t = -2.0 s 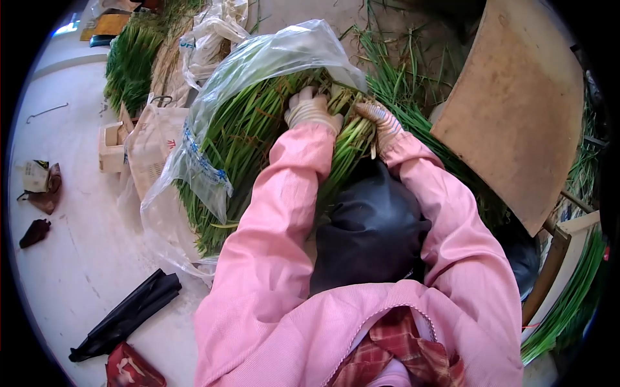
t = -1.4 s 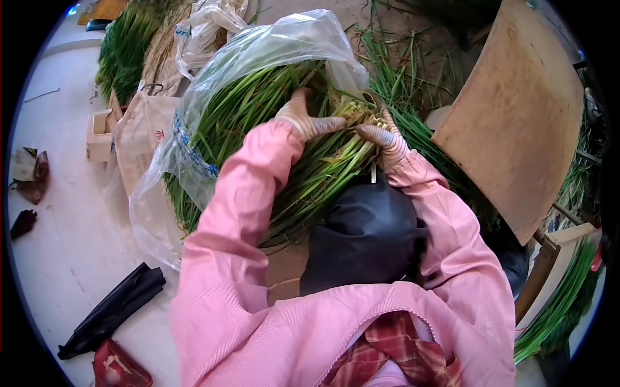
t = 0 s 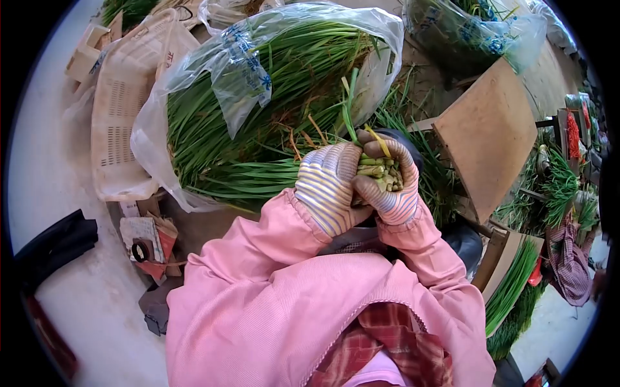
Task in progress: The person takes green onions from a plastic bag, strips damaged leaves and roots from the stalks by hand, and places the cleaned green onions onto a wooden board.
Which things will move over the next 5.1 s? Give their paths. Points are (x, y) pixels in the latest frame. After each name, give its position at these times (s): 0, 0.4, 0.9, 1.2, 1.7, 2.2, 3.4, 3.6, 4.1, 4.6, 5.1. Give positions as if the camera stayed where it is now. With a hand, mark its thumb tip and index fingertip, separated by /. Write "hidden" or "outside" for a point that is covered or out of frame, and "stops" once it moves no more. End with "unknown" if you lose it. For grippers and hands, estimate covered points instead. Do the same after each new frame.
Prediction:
large bundle of green onions: (305, 177) (308, 184) (319, 197) (337, 195) (561, 104) (495, 144) (500, 145) (494, 133) (490, 128) (485, 131) (485, 131)
small bunch of green onions: hidden hidden hidden hidden hidden hidden hidden hidden (474, 154) (481, 167) (494, 187)
left hand: (373, 202)/(365, 158) (363, 216)/(358, 146) (343, 193)/(352, 160) (279, 172)/(274, 164) (286, 174)/(287, 159) (492, 219)/(480, 216) (478, 151)/(468, 148) (488, 177)/(476, 172) (485, 182)/(479, 174) (483, 181)/(477, 171) (485, 207)/(481, 200)
right hand: (359, 193)/(372, 149) (370, 207)/(379, 159) (352, 200)/(360, 183) (444, 192)/(442, 167) unknown

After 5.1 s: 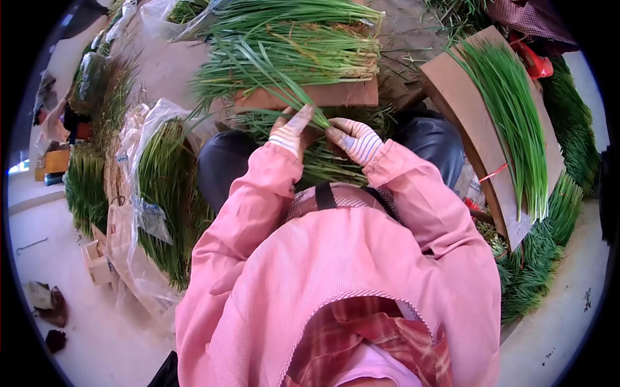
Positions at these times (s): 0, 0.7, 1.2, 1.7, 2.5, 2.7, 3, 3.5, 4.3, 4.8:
small bunch of green onions: (286, 89) (257, 92) (283, 98) (239, 77) (256, 95) (259, 73) (258, 65) (249, 84) (234, 126) (231, 121)
left hand: (307, 108)/(307, 104) (309, 113)/(310, 117) (312, 124)/(311, 117) (249, 80)/(244, 77) (294, 93)/(293, 88) (302, 75)/(294, 76) (299, 71)/(291, 68) (284, 85)/(280, 74) (267, 118)/(262, 112) (272, 120)/(278, 114)
right hand: (329, 127)/(323, 126) (318, 146)/(316, 128) (324, 125)/(323, 122) (345, 148)/(341, 141) (351, 77)/(351, 56) (348, 46)/(349, 41) (342, 46)/(350, 46) (357, 83)/(356, 68) (369, 32)/(371, 36) (348, 64)/(350, 73)

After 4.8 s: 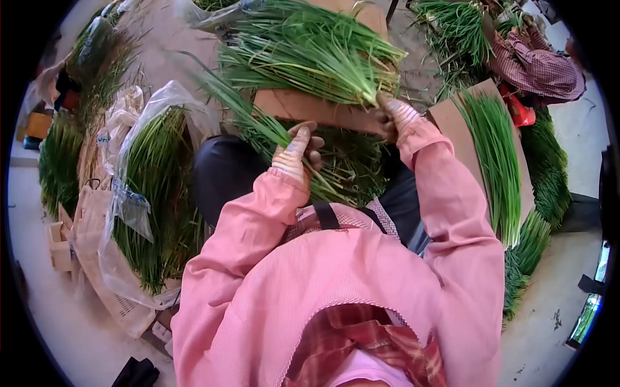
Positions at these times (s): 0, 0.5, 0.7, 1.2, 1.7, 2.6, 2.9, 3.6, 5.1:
small bunch of green onions: (262, 121) (281, 100) (301, 93) (317, 92) (278, 86) (325, 92) (324, 94) (314, 103) (301, 110)
handful of green onions: (337, 63) (342, 73) (332, 78) hidden hidden hidden hidden hidden hidden
left hand: (304, 129)/(308, 125) (321, 119)/(318, 116) (333, 109)/(327, 116) (340, 113)/(332, 114) (304, 92)/(295, 106) (330, 122)/(326, 130) (328, 118)/(332, 125) (327, 129)/(327, 127) (312, 126)/(311, 130)
right hand: (379, 95)/(376, 103) (372, 109)/(367, 115) (360, 125)/(354, 125) (344, 123)/(339, 116) (354, 119)/(347, 120) (340, 139)/(334, 136) (330, 139)/(326, 134) (329, 132)/(325, 128) (342, 149)/(338, 153)

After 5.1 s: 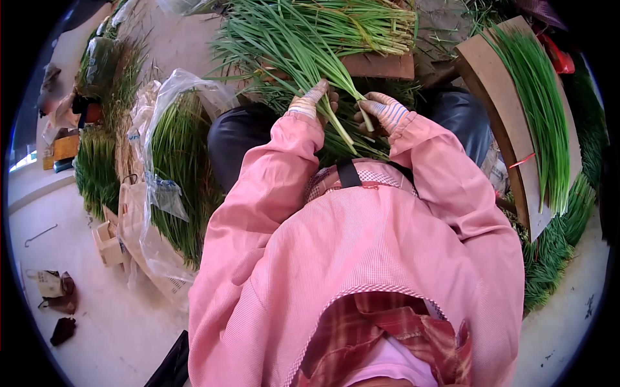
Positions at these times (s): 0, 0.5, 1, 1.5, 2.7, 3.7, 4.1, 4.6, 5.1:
large bundle of green onions: (329, 24) (329, 24) (329, 24) (329, 24) (329, 24) (329, 24) (329, 24) (329, 24) (311, 1)
small bunch of green onions: (305, 66) (300, 69) (301, 67) (235, 51) (309, 56) outside (317, 27) (258, 59) (227, 96)
left hand: (320, 80)/(322, 84) (329, 86)/(322, 90) (329, 83)/(327, 83) (274, 48)/(270, 50) (317, 64)/(321, 63) (325, 94)/(329, 101) (342, 102)/(360, 87) (341, 70)/(344, 60) (257, 80)/(255, 79)
right hand: (358, 100)/(357, 105) (347, 131)/(340, 117) (341, 96)/(342, 93) (389, 123)/(391, 114) (351, 116)/(348, 113) (529, 24)/(493, 23) (355, 97)/(347, 80) (384, 58)/(383, 38) outside

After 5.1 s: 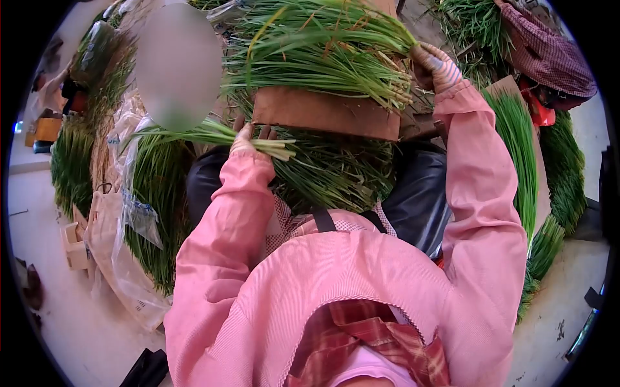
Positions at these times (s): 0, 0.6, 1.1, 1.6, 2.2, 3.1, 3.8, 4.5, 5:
small bunch of green onions: (218, 134) (162, 149) (205, 125) (318, 75) (280, 77) (311, 88) (268, 107) (267, 137) (238, 174)
left hand: (249, 124)/(247, 120) (220, 133)/(225, 112) (273, 127)/(279, 117) (357, 108)/(347, 117) (328, 105)/(320, 110) (334, 124)/(327, 130) (295, 124)/(292, 131) (296, 168)/(284, 158) (249, 225)/(250, 203)
right hand: (414, 47)/(402, 47) (427, 87)/(427, 82) (408, 60)/(409, 54) (380, 129)/(374, 125) (345, 115)/(344, 111) (341, 159)/(343, 151) (364, 150)/(361, 149) (311, 206)/(309, 198) (283, 99)/(287, 91)

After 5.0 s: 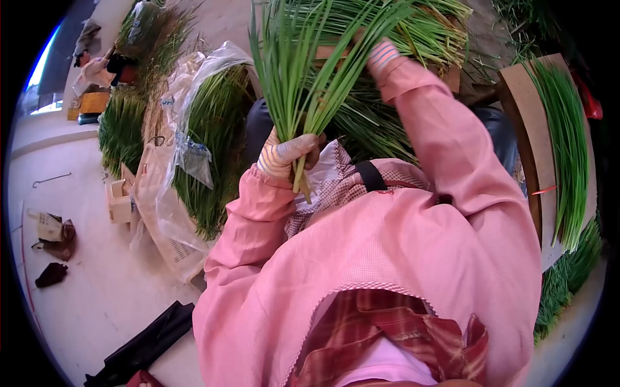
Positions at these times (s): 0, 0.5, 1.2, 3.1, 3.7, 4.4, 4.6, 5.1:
small bunch of green onions: (302, 87) (264, 58) (335, 62) (341, 62) (313, 34) (274, 56) (261, 59) (235, 44)
handful of green onions: hidden hidden hidden hidden hidden (399, 6) outside hidden
left hand: (310, 136)/(311, 121) (293, 77)/(294, 69) (360, 102)/(351, 90) (377, 81)/(371, 74) (348, 40)/(348, 33) (322, 52)/(315, 45) (311, 56)/(304, 48) (322, 55)/(318, 43)
right hand: (346, 38)/(348, 34) (453, 93)/(451, 97) (396, 40)/(392, 35) (396, 101)/(396, 89) (410, 126)/(402, 111) (457, 9)/outside outside unknown

